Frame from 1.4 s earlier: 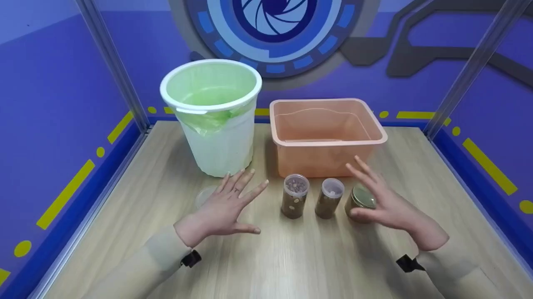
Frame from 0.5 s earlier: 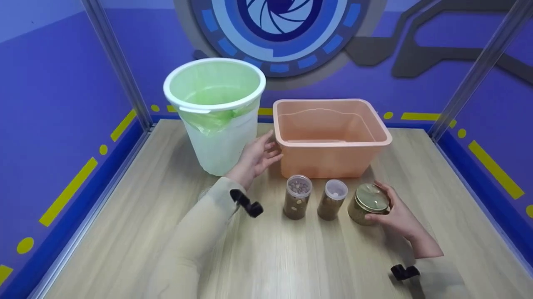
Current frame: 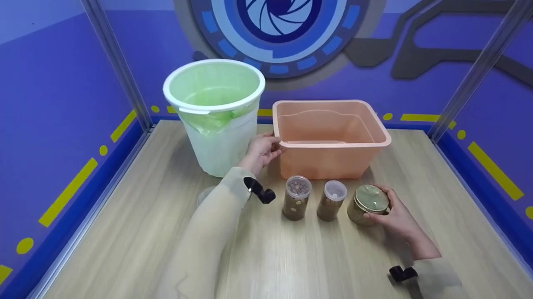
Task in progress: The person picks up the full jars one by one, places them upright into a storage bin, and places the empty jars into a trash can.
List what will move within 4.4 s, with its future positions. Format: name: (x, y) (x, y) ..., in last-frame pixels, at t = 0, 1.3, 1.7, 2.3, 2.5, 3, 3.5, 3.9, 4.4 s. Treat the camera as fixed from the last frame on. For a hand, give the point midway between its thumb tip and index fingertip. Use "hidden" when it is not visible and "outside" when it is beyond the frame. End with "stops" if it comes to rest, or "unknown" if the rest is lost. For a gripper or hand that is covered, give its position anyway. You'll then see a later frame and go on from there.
wide jar with gold lid: (367, 205) (319, 116) (299, 135) (298, 142) stops
slim clear jar of brown grains: (331, 201) (331, 201) (331, 201) (331, 201) (331, 201) (331, 201) (331, 201) (331, 201) (346, 158)
right hand: (371, 202) (324, 115) (303, 136) (307, 146) (309, 147) (324, 128) (337, 188) (335, 199) (351, 159)

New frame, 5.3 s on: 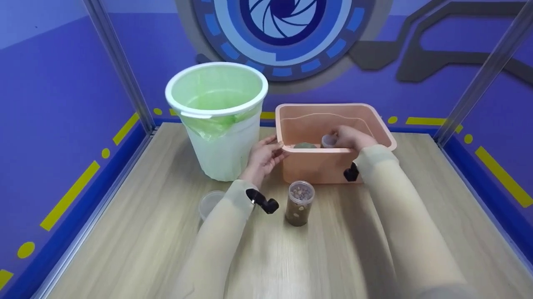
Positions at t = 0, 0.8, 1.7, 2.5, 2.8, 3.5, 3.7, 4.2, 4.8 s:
tall clear jar of speckled brown pellets: (299, 203) (299, 203) (298, 203) (316, 177) (346, 124) (352, 139) (350, 143) (351, 143) (355, 142)
right hand: (330, 145) (331, 126) (303, 201) (323, 174) (352, 122) (355, 140) (356, 145) (353, 143) (322, 109)

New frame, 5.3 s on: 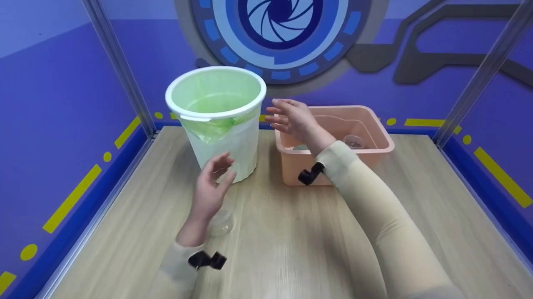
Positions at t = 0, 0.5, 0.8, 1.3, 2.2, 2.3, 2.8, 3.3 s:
empty clear plastic jar: (219, 219) (216, 213) (217, 212) (217, 213) (197, 85) (198, 87) (201, 90) hidden
left hand: (237, 166) (218, 205) (219, 211) (220, 210) (196, 84) (200, 86) stops
right hand: (277, 104) (259, 104) stops

